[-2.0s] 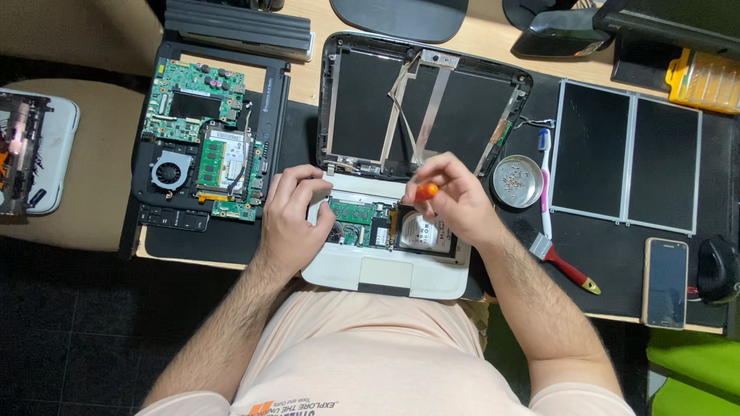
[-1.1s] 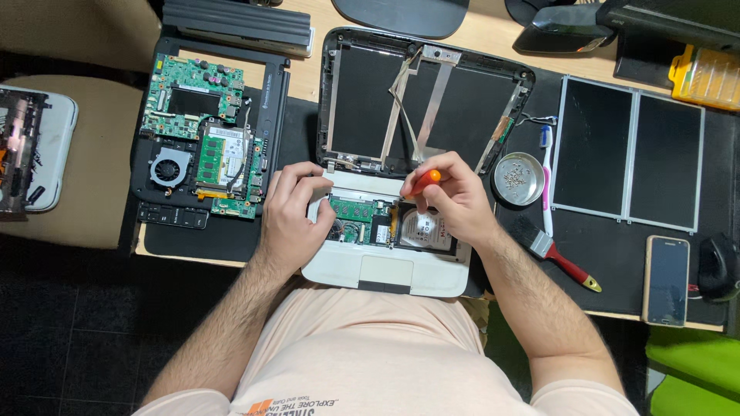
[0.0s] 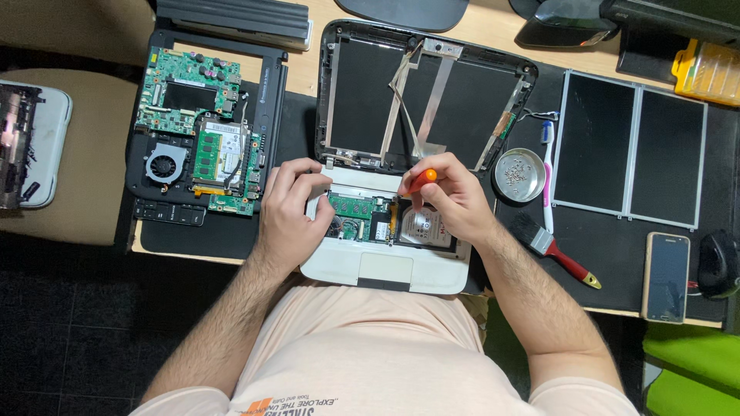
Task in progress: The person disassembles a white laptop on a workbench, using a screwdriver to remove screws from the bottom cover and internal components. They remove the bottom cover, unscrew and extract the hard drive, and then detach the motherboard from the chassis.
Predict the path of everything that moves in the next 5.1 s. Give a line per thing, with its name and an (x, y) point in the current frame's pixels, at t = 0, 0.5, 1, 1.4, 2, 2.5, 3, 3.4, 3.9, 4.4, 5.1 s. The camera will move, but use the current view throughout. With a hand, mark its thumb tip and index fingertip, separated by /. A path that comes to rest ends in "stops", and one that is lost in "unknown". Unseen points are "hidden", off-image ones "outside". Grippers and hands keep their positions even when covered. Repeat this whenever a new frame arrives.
orange-handled screwdriver: (422, 180) (421, 187) (424, 186) (424, 186) (422, 184) (427, 184) (426, 182) (426, 183) (429, 180) (430, 180) (446, 182)
right hand: (423, 185)/(412, 172) (428, 189)/(411, 183) (416, 198)/(413, 167) (414, 196)/(411, 176) (413, 189)/(401, 171) (404, 191)/(407, 182) (406, 186)/(409, 179) (407, 189)/(410, 182) (409, 187)/(412, 181) (410, 187)/(413, 180) (427, 195)/(429, 185)

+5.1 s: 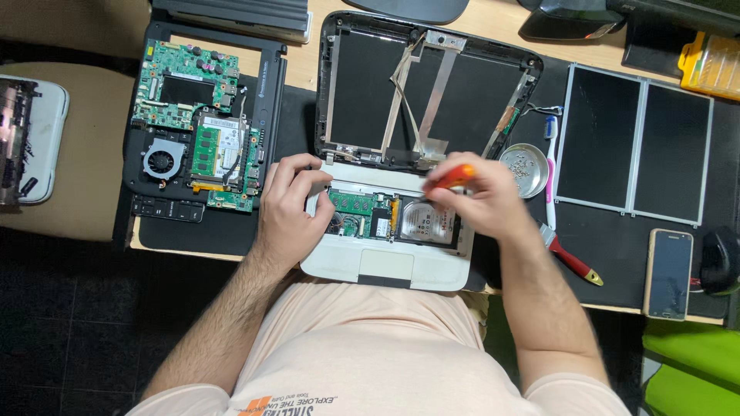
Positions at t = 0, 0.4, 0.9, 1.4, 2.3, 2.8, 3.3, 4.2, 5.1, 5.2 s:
orange-handled screwdriver: (449, 178) (559, 143) (565, 132) (498, 178) (436, 190) (430, 186) (429, 185) (432, 184) (540, 185) (531, 206)
left hand: (318, 193)/(327, 180) (317, 190)/(327, 179) (317, 190)/(326, 179) (322, 192)/(331, 182) (385, 229)/(381, 209) (389, 232)/(384, 211) (394, 235)/(387, 212) (393, 235)/(386, 212) stops
right hand: (429, 191)/(430, 181) (526, 164)/(554, 140) (538, 148)/(551, 141) (458, 191)/(460, 185) (409, 198)/(422, 185) (408, 197)/(427, 176) (405, 194)/(426, 181) (408, 194)/(429, 180) (507, 186)/(541, 163) (506, 198)/(541, 180)

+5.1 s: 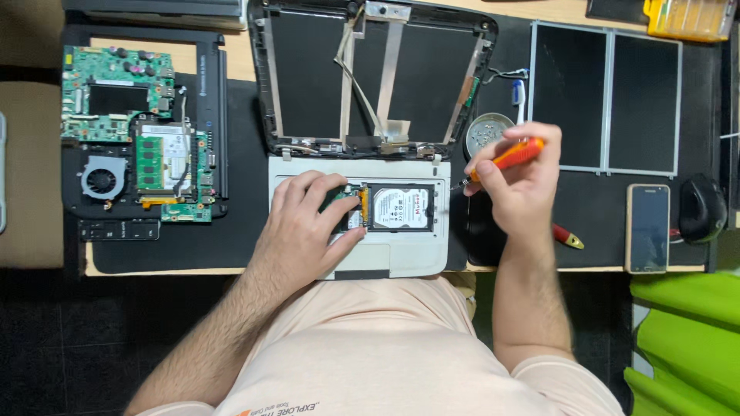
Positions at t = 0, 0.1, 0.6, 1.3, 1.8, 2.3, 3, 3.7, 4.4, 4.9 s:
orange-handled screwdriver: (509, 157) (504, 179) (484, 180) (466, 191) (467, 187) (469, 189) (470, 182) (469, 183) (465, 175) (533, 147)
right hand: (476, 161)/(508, 133) (477, 174)/(511, 150) (460, 177)/(494, 150) (445, 190)/(480, 181) (466, 189)/(483, 176) (481, 191)/(476, 179) (493, 173)/(470, 170) (493, 175)/(459, 171) (474, 179)/(457, 153) (555, 153)/(551, 128)

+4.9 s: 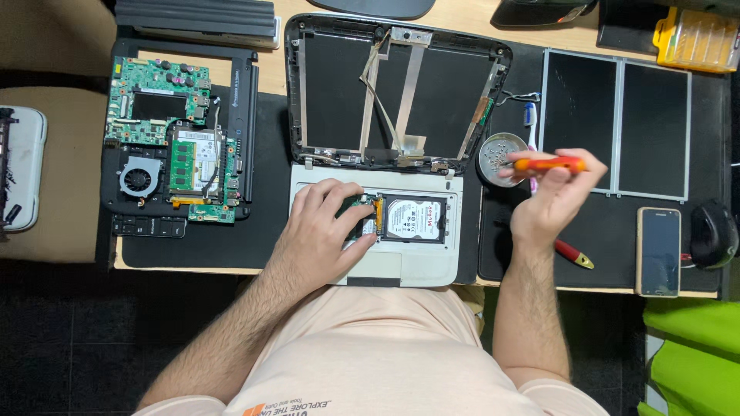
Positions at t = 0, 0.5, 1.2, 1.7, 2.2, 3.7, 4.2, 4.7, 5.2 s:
orange-handled screwdriver: (543, 165) (576, 167) (502, 197) (488, 217) (482, 225) (472, 233) (470, 222) (468, 227) (476, 223)
right hand: (564, 171)/(561, 149) (559, 154)/(558, 151) (549, 184)/(479, 198) (503, 209)/(469, 231) (491, 220)/(463, 233) (486, 265)/(458, 230) (457, 248)/(463, 213) (448, 231)/(479, 206) (474, 224)/(474, 213)

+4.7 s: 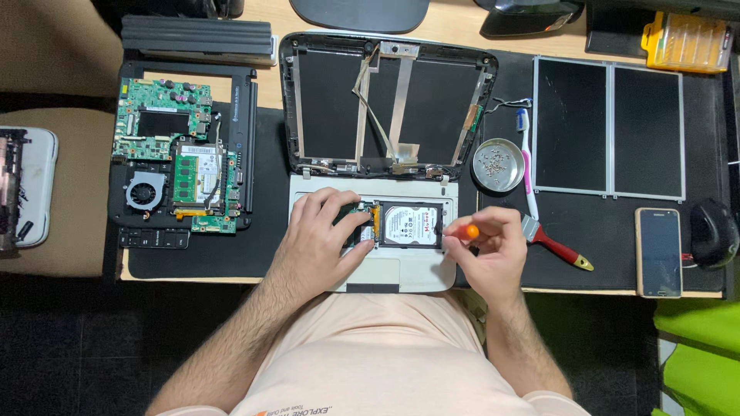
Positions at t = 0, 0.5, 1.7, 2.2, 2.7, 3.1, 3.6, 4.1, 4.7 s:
orange-handled screwdriver: (465, 232) (472, 227) (475, 222) (519, 205) (551, 176) (554, 190) (442, 229) (467, 222) (488, 230)
right hand: (445, 236)/(475, 211) (470, 229)/(469, 218) (490, 225)/(479, 196) (488, 204)/(505, 183) (528, 162)/(530, 154) (535, 183)/(523, 195) (438, 232)/(446, 234) (432, 224)/(454, 236) (446, 223)/(472, 242)

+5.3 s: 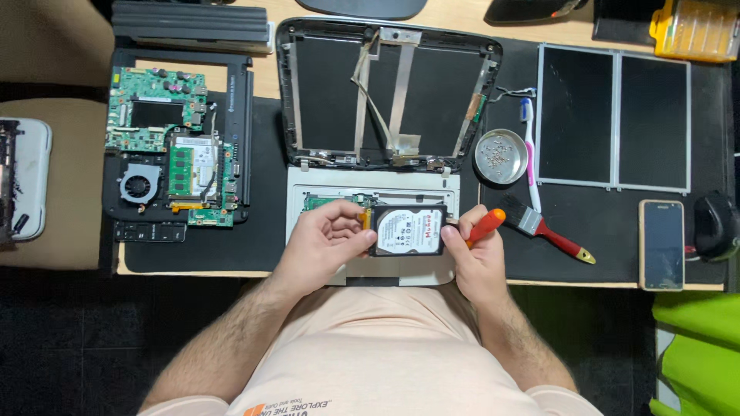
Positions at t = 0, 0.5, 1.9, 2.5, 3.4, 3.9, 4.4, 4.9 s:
orange-handled screwdriver: (486, 225) (487, 270) (550, 223) (523, 240) (425, 204) (383, 222) (377, 220) (391, 231)
laptop hard drive with white label: (409, 230) (429, 242) (426, 246) (505, 242) (518, 242) stops
left hand: (369, 239)/(367, 220) (384, 242)/(384, 225) (386, 245)/(387, 230) (391, 244)/(387, 222) (317, 205)/(317, 208) stops
right hand: (448, 225)/(463, 238) (442, 266)/(475, 267) (486, 229)/(517, 193) (498, 269)/(511, 235) (419, 203)/(415, 221) (383, 209)/(376, 201) (380, 209)/(374, 197) (380, 215)/(372, 206)

